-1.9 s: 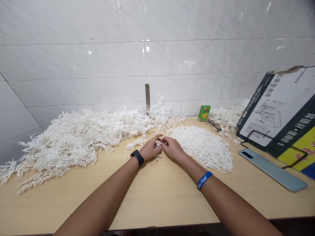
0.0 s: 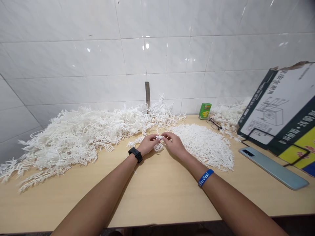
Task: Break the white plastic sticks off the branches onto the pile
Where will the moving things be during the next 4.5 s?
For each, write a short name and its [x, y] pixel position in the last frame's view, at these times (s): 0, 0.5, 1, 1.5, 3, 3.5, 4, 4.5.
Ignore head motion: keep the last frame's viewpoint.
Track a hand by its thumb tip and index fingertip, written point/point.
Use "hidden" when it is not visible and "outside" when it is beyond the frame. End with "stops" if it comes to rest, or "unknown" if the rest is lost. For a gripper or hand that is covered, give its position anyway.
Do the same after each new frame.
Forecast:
white plastic branch: [158, 143] [158, 144] [157, 145] [158, 145] [158, 146] [157, 146] [150, 142] [156, 146]
left hand: [160, 141]/[161, 141] [160, 140]/[159, 143] [160, 140]/[158, 143] [161, 140]/[158, 145] [160, 141]/[158, 144] [160, 141]/[161, 143] [153, 136]/[152, 139] [160, 140]/[158, 144]
right hand: [164, 138]/[161, 136] [165, 138]/[164, 141] [165, 138]/[164, 141] [162, 139]/[162, 142] [163, 141]/[163, 143] [162, 141]/[164, 145] [167, 136]/[168, 138] [160, 141]/[161, 143]

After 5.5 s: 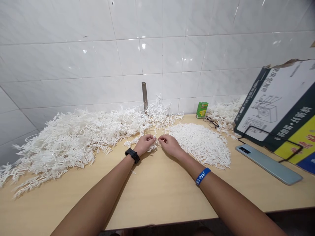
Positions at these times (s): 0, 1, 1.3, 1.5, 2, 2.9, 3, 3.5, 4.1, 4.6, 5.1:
white plastic branch: [153, 146] [154, 146] [155, 147] [155, 146] [155, 145] [156, 139] [155, 138] [148, 134] [152, 143] [154, 145] [149, 142]
left hand: [157, 139]/[155, 142] [158, 141]/[157, 144] [158, 141]/[157, 143] [158, 141]/[157, 143] [159, 140]/[153, 143] [157, 138]/[157, 139] [157, 138]/[157, 139] [150, 134]/[150, 134] [155, 138]/[152, 143] [157, 140]/[153, 144] [152, 136]/[148, 141]

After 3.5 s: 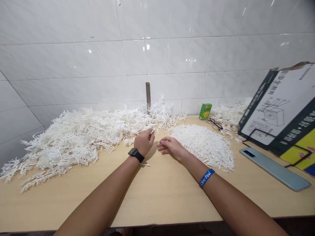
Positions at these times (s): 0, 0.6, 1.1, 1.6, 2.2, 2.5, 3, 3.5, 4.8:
white plastic branch: [151, 134] [155, 143] [157, 145] [152, 142] [156, 145] [155, 145] [149, 142] [157, 147] [157, 147]
left hand: [153, 134]/[153, 134] [158, 138]/[155, 143] [160, 140]/[156, 144] [155, 136]/[151, 141] [160, 139]/[155, 143] [159, 139]/[152, 143] [154, 135]/[149, 140] [163, 142]/[160, 145] [158, 143]/[158, 145]
right hand: [160, 142]/[161, 143] [164, 139]/[162, 138] [163, 142]/[162, 144] [168, 139]/[165, 139] [161, 142]/[161, 145] [161, 144]/[163, 147] [164, 140]/[163, 142] [164, 140]/[159, 135] [162, 144]/[166, 148]

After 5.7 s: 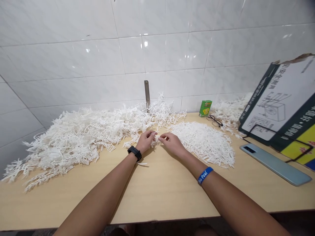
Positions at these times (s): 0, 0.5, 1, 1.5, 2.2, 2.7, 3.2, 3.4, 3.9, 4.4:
left hand: [156, 134]/[157, 135] [161, 136]/[163, 134] [160, 135]/[160, 141] [153, 129]/[156, 135] [157, 133]/[160, 137] [150, 128]/[155, 133] [158, 132]/[163, 133] [157, 132]/[160, 137] [154, 130]/[155, 136] [155, 130]/[160, 130]
right hand: [160, 138]/[160, 140] [162, 136]/[160, 139] [163, 135]/[164, 143] [168, 135]/[164, 136] [158, 141]/[161, 148] [164, 138]/[161, 140] [157, 141]/[160, 147] [157, 142]/[162, 148] [157, 143]/[159, 149] [172, 134]/[167, 133]

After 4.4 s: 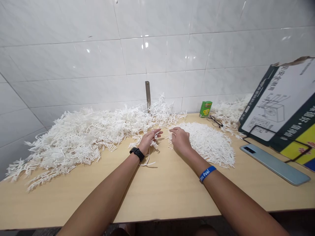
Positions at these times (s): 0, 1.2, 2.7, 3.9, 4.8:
left hand: [156, 131]/[161, 130] [152, 128]/[156, 132] [148, 127]/[153, 131] [148, 126]/[153, 132] [151, 127]/[155, 135]
right hand: [173, 134]/[168, 133] [169, 133]/[168, 136] [172, 134]/[172, 128] [170, 127]/[171, 125] [179, 122]/[179, 123]

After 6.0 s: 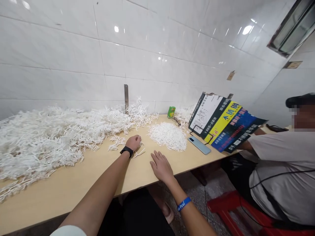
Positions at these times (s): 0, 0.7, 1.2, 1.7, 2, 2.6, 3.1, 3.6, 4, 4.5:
white plastic branch: [141, 147] [139, 145] [139, 145] [137, 143] [137, 142] [137, 143] [136, 143] [133, 146] [133, 142] [133, 142]
left hand: [140, 137]/[141, 141] [140, 136]/[139, 140] [138, 136]/[139, 138] [137, 133]/[138, 137] stops
right hand: [152, 161]/[152, 154] [152, 162]/[152, 155] [152, 161]/[151, 156] [190, 130]/[185, 126] [182, 129]/[183, 128] [181, 130]/[181, 129] [158, 131]/[153, 129] [133, 138]/[131, 138] [133, 137]/[132, 138] [135, 135]/[133, 138]

